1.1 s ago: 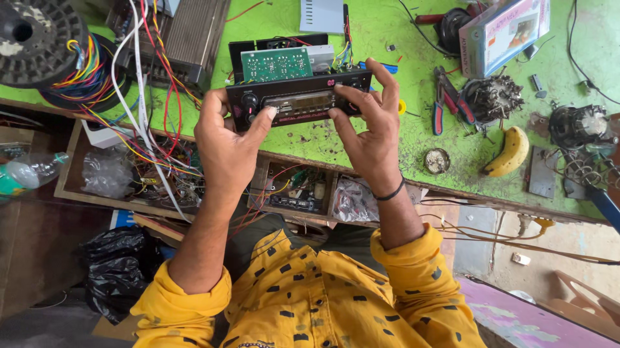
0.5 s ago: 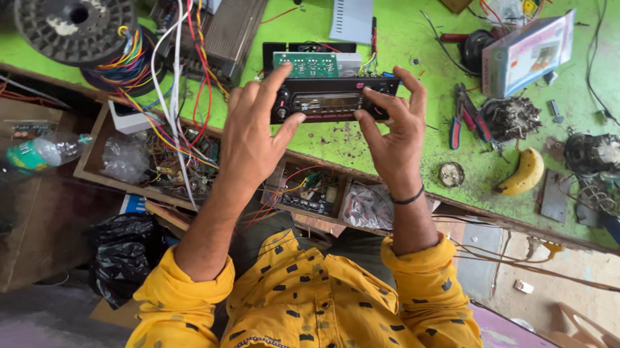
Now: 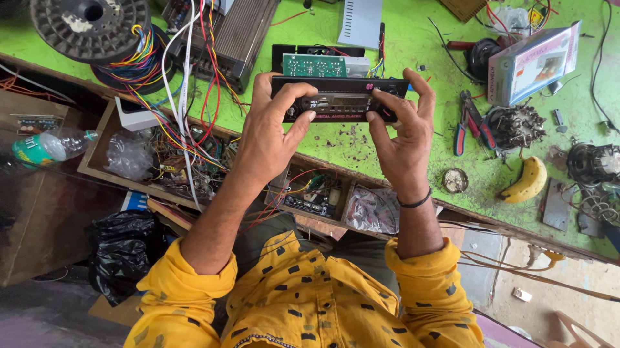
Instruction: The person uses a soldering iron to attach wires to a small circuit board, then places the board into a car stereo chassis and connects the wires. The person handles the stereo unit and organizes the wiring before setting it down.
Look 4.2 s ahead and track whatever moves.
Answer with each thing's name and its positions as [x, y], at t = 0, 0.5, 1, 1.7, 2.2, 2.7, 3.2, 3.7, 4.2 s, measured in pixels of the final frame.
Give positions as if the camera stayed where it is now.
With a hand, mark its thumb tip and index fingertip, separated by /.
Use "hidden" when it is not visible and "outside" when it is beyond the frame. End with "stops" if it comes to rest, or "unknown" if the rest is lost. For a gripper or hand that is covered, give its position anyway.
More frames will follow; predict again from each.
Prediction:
left hand: [314, 116]/[311, 89] [304, 118]/[301, 91] [302, 121]/[298, 93] [307, 118]/[301, 94] [298, 105]/[282, 74] [297, 106]/[283, 76] [298, 106]/[283, 76] [300, 109]/[286, 73] [306, 117]/[290, 73]

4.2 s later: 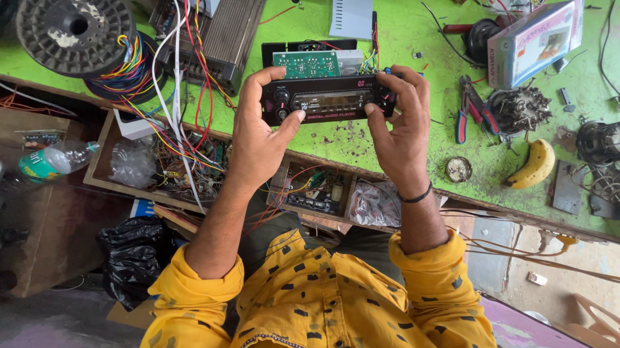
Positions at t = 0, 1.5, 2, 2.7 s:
black car stereo with green circuit board: [324, 88] [319, 101] [317, 107] [303, 86]
left hand: [303, 115]/[284, 72] [309, 154]/[295, 140] [315, 169]/[302, 159] [301, 147]/[289, 135]
right hand: [372, 108]/[379, 75] [368, 143]/[379, 110] [367, 150]/[376, 126] [354, 127]/[362, 100]

